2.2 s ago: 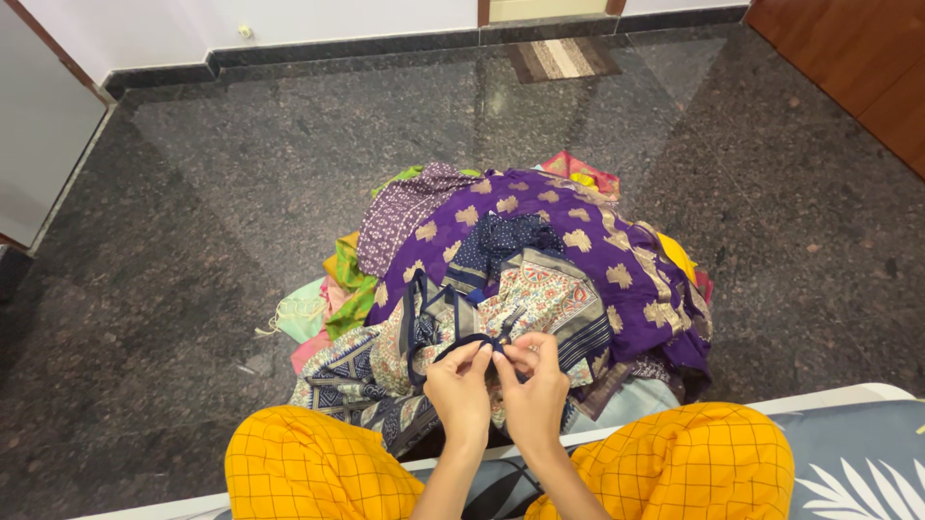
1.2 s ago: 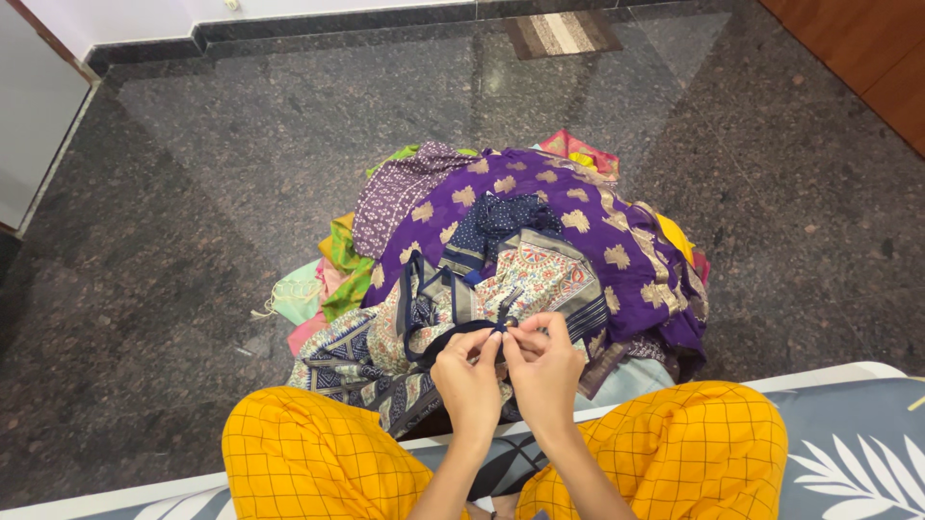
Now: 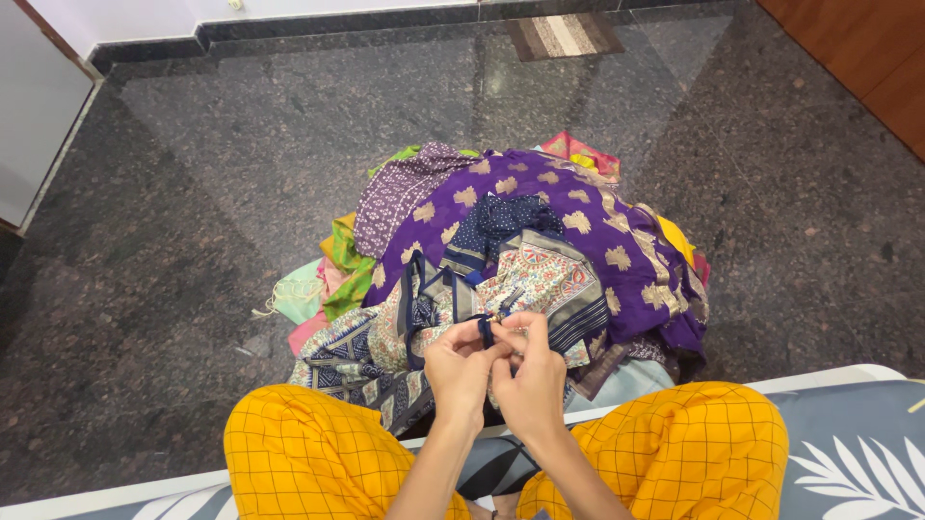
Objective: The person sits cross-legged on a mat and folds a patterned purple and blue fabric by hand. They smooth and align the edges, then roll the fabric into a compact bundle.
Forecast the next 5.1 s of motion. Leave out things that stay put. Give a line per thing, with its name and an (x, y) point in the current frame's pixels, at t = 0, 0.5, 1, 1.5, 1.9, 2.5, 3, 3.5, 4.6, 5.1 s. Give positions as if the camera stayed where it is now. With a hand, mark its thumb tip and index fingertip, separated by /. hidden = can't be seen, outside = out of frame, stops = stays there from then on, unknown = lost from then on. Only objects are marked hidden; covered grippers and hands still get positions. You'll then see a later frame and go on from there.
navy and cream patterned saree: (470, 303) (471, 309) (467, 316) (453, 328) (414, 345) (383, 321) outside (449, 124) (465, 295) (455, 310)
left hand: (506, 338)/(495, 324) (450, 315)/(447, 313) (389, 369)/(392, 349) (370, 433)/(380, 411) outside (70, 243)/(59, 232) outside outside (397, 353)/(396, 329) (346, 411)/(343, 390)
right hand: (506, 354)/(515, 322) (508, 356)/(508, 315) (454, 384)/(436, 366) (462, 402)/(437, 391) (460, 407)/(452, 388) (449, 278)/(444, 266) outside outside (468, 340)/(453, 324) (450, 371)/(442, 359)

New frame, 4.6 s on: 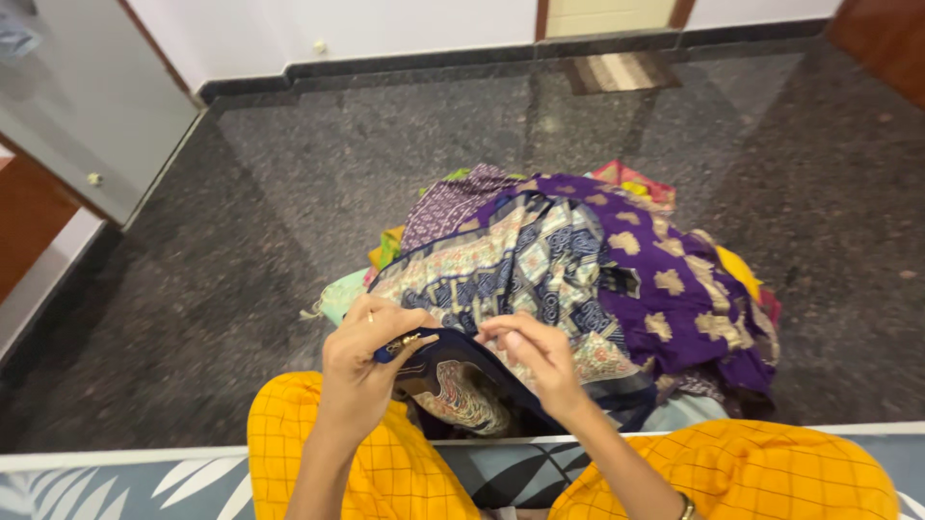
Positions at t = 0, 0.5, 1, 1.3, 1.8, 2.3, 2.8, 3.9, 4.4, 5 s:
navy and cream patterned saree: (499, 296) (487, 312) (475, 316) stops
left hand: (425, 345)/(426, 319) (370, 395)/(368, 371) (364, 418)/(360, 390) (363, 405)/(351, 376) (361, 324)/(343, 306) (362, 321)/(340, 304) (356, 339)/(338, 320) (360, 338)/(339, 318) (363, 334)/(343, 318) (374, 337)/(352, 320)
right hand: (500, 346)/(485, 328) (480, 378)/(472, 365) (477, 393)/(483, 373) (469, 387)/(474, 373) (498, 360)/(501, 350) (492, 335)/(497, 327) (459, 372)/(464, 356) (487, 364)/(500, 369) (471, 379)/(483, 369) (471, 372)/(483, 358)

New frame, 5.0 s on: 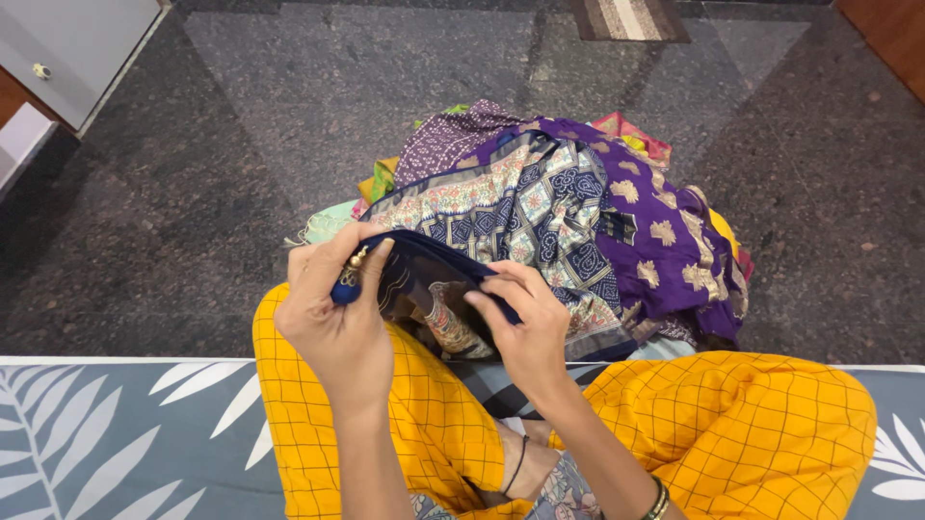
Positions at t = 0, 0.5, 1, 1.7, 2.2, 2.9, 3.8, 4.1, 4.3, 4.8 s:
navy and cream patterned saree: (488, 238) (487, 241) (487, 243) (492, 246) (482, 246) (501, 231) (503, 239) (502, 240) (508, 232) (506, 227)
left hand: (388, 248)/(368, 228) (371, 248)/(354, 232) (349, 258)/(342, 243) (381, 252)/(366, 219) (400, 231)/(410, 228) (495, 329)/(495, 274) (323, 154)/(347, 219) (358, 171)/(368, 200) (448, 268)/(443, 234) (479, 264)/(468, 254)
right hand: (475, 299)/(487, 285) (494, 281)/(504, 276) (521, 310)/(519, 314) (554, 305)/(541, 311) (523, 306)/(516, 304) (519, 291)/(521, 279) (486, 330)/(483, 315) (498, 315)/(491, 311) (510, 298)/(510, 298) (505, 290)/(507, 258)

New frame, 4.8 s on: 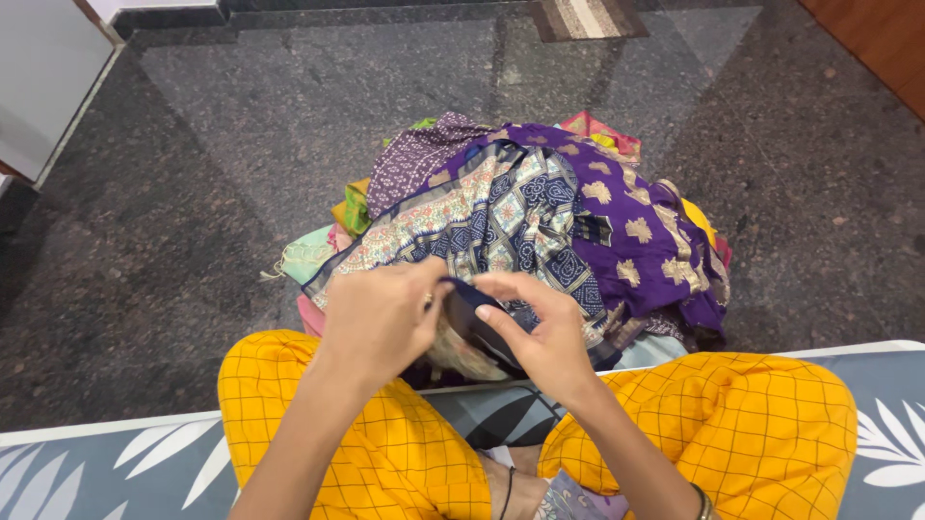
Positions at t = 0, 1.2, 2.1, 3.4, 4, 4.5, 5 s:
navy and cream patterned saree: (477, 248) (446, 69) (508, 212) (509, 220) stops
left hand: (452, 290)/(441, 281) outside (388, 257)/(377, 249) (350, 309)/(340, 300) stops
right hand: (483, 312)/(482, 279) outside (510, 303)/(523, 262) (475, 332)/(468, 306) (488, 320)/(487, 314) (485, 324)/(488, 305) (495, 310)/(500, 302)

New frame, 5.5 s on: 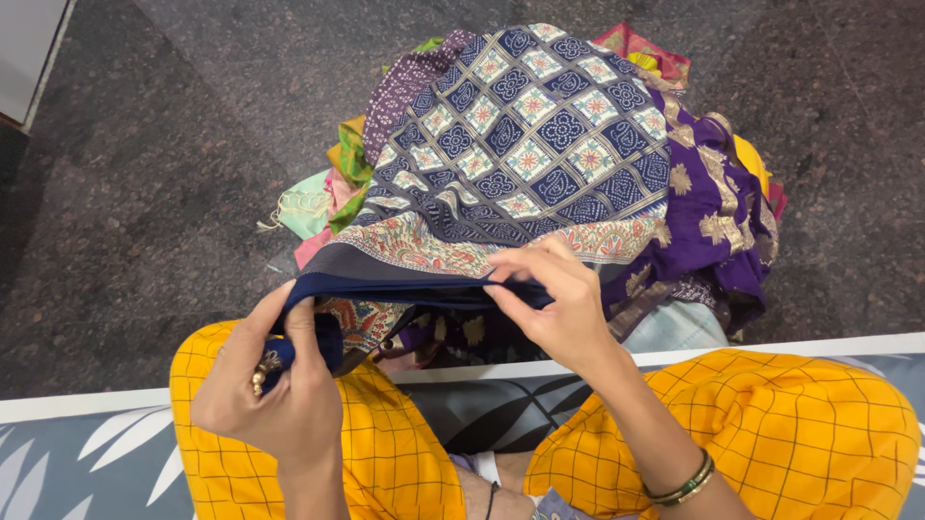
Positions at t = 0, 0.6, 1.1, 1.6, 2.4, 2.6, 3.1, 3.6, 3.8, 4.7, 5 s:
left hand: (299, 293)/(288, 291) (304, 290)/(291, 291) (295, 293)/(283, 292) (314, 294)/(293, 286) (315, 292)/(294, 283) (310, 296)/(290, 288) (314, 292)/(296, 291) (320, 299)/(302, 285) (320, 300)/(303, 285) (486, 347)/(486, 304) (478, 337)/(465, 330)
right hand: (495, 286)/(501, 271) (484, 304)/(491, 285) (488, 298)/(492, 288) (500, 279)/(510, 275) (510, 274)/(502, 255) (491, 285)/(503, 264) (498, 283)/(505, 275) (507, 270)/(523, 266) (510, 277)/(512, 257) (482, 335)/(476, 322) (495, 323)/(492, 306)

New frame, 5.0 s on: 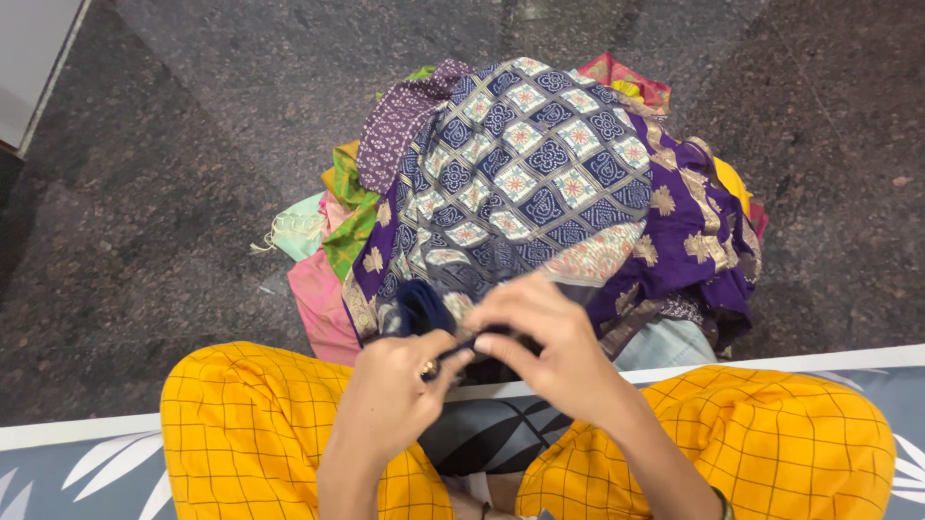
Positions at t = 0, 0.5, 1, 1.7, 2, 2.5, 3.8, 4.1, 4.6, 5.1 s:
navy and cream patterned saree: (509, 202) (502, 199) (494, 209) (507, 227) stops
left hand: (470, 357)/(456, 350) (420, 343)/(411, 325) (323, 316)/(310, 309) (390, 320)/(382, 310) (380, 316)/(372, 310) (370, 312)/(362, 309) (338, 312)/(326, 311) stops
right hand: (486, 342)/(482, 325) (554, 278)/(538, 259) (629, 225)/(660, 203) (515, 297)/(507, 258) (489, 326)/(483, 309) (467, 349)/(458, 334) (465, 354)/(464, 334) (474, 338)/(478, 329) (483, 328)/(494, 322) (464, 349)/(466, 328)

